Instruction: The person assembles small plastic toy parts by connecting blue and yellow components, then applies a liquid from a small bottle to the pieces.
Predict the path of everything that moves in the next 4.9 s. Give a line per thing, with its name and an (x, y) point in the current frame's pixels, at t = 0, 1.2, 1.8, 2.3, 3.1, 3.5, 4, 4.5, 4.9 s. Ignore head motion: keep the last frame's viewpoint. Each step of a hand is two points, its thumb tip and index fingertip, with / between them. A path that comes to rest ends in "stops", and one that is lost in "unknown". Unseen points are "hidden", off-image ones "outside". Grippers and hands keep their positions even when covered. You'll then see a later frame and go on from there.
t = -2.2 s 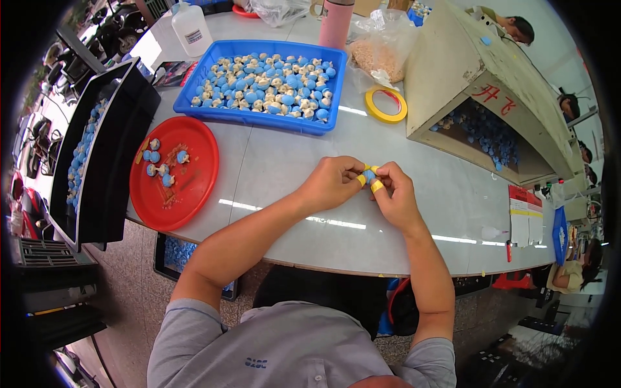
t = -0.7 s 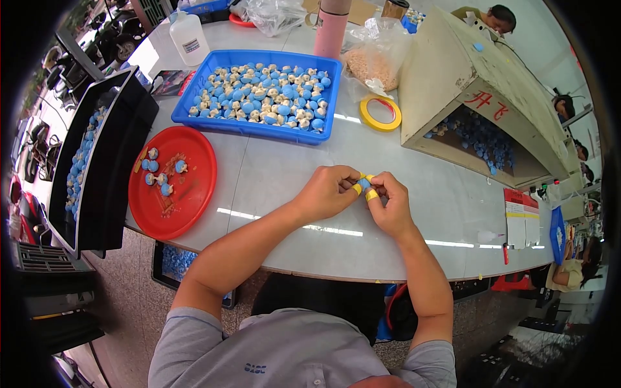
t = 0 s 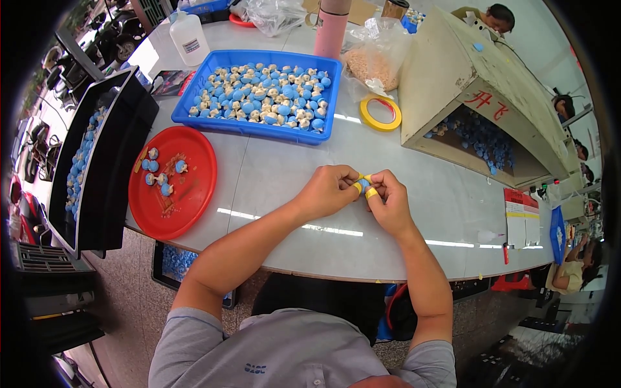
left hand: (356, 189)/(359, 181) (359, 177)/(359, 178) (361, 182)/(360, 181) (358, 181)/(359, 176) (359, 179)/(361, 175) (360, 179)/(361, 177) (359, 181)/(361, 179) stops

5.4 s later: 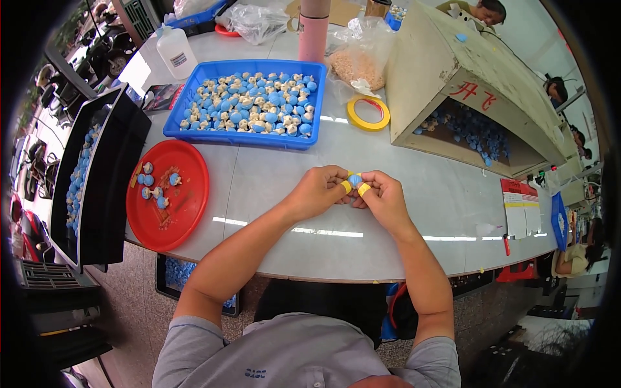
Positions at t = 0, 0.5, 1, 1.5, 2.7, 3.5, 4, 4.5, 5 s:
blue and cream toy head: (354, 180) (354, 181) (354, 183) (353, 183) (354, 182) (355, 184) (355, 181) (271, 178) (187, 176)
left hand: (350, 183)/(352, 180) (349, 183)/(350, 179) (349, 185)/(350, 182) (350, 186)/(349, 182) (346, 184)/(349, 175) (349, 185)/(350, 179) (361, 190)/(353, 174) (348, 176)/(343, 164) (192, 176)/(185, 160)
right hand: (360, 184)/(357, 178) (360, 186)/(358, 179) (360, 186)/(357, 181) (359, 187)/(356, 181) (363, 185)/(361, 174) (360, 187)/(361, 182) (361, 180)/(363, 181) (367, 170)/(360, 170) (383, 154)/(379, 151)

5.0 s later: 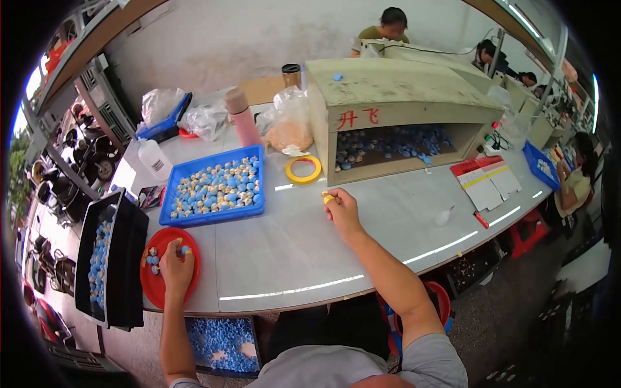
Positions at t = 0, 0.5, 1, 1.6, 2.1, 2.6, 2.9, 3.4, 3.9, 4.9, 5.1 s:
blue and cream toy head: (185, 251) (182, 263) (179, 276) stops
blue and cream toy head: hidden hidden hidden (308, 235) (311, 240) (313, 244) (316, 247) stops
small translucent glue bottle: (442, 217) (442, 217) (442, 217) (442, 217) (450, 223) (359, 231) (337, 256) (336, 262) (333, 263) stops
left hand: (189, 251)/(182, 240) (189, 248)/(178, 232) (296, 231)/(293, 215) (309, 243)/(306, 228) (311, 242)/(314, 232) (313, 245)/(318, 237) (315, 248)/(319, 241) (317, 254)/(322, 252) stops
right hand: (326, 198)/(324, 197) (358, 174)/(362, 167) (366, 169)/(369, 161) (311, 234)/(314, 228) (443, 220)/(463, 217) (360, 236)/(366, 224) (335, 258)/(343, 245) (334, 263)/(339, 254) (331, 264)/(335, 254) stops

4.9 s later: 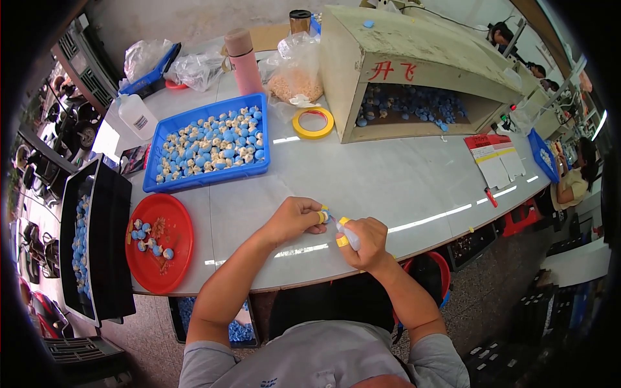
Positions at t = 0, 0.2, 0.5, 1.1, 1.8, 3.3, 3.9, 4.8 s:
small translucent glue bottle: (349, 237) (349, 236) (349, 237) (349, 236) (355, 236) (355, 231) (359, 232) (471, 192)
right hand: (341, 233)/(348, 225) (341, 233)/(348, 225) (341, 234)/(347, 227) (341, 234)/(347, 225) (344, 234)/(350, 227) (344, 230)/(351, 220) (348, 230)/(354, 221) (459, 188)/(467, 190)

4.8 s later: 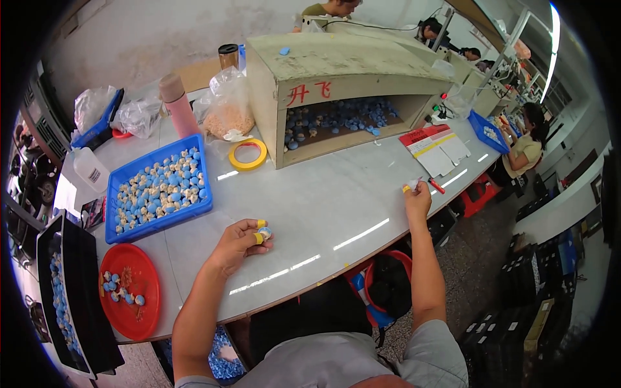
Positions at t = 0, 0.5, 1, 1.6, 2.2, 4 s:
blue and cream toy head: (265, 234) (265, 236) (270, 235) (262, 224) (254, 214) (259, 217)
small translucent glue bottle: (412, 186) (387, 194) stops
small blue plastic cap piece: hidden hidden hidden (334, 141) (261, 212) (262, 215)
left hand: (261, 234)/(265, 227) (265, 236)/(266, 229) (268, 236)/(270, 229) (264, 227)/(263, 219) (254, 216)/(250, 207) (255, 217)/(257, 212)
right hand: (404, 185)/(412, 185) (384, 181)/(390, 176) (343, 137)/(339, 128) (334, 144)/(334, 136) (263, 215)/(261, 206) (268, 219)/(263, 207)

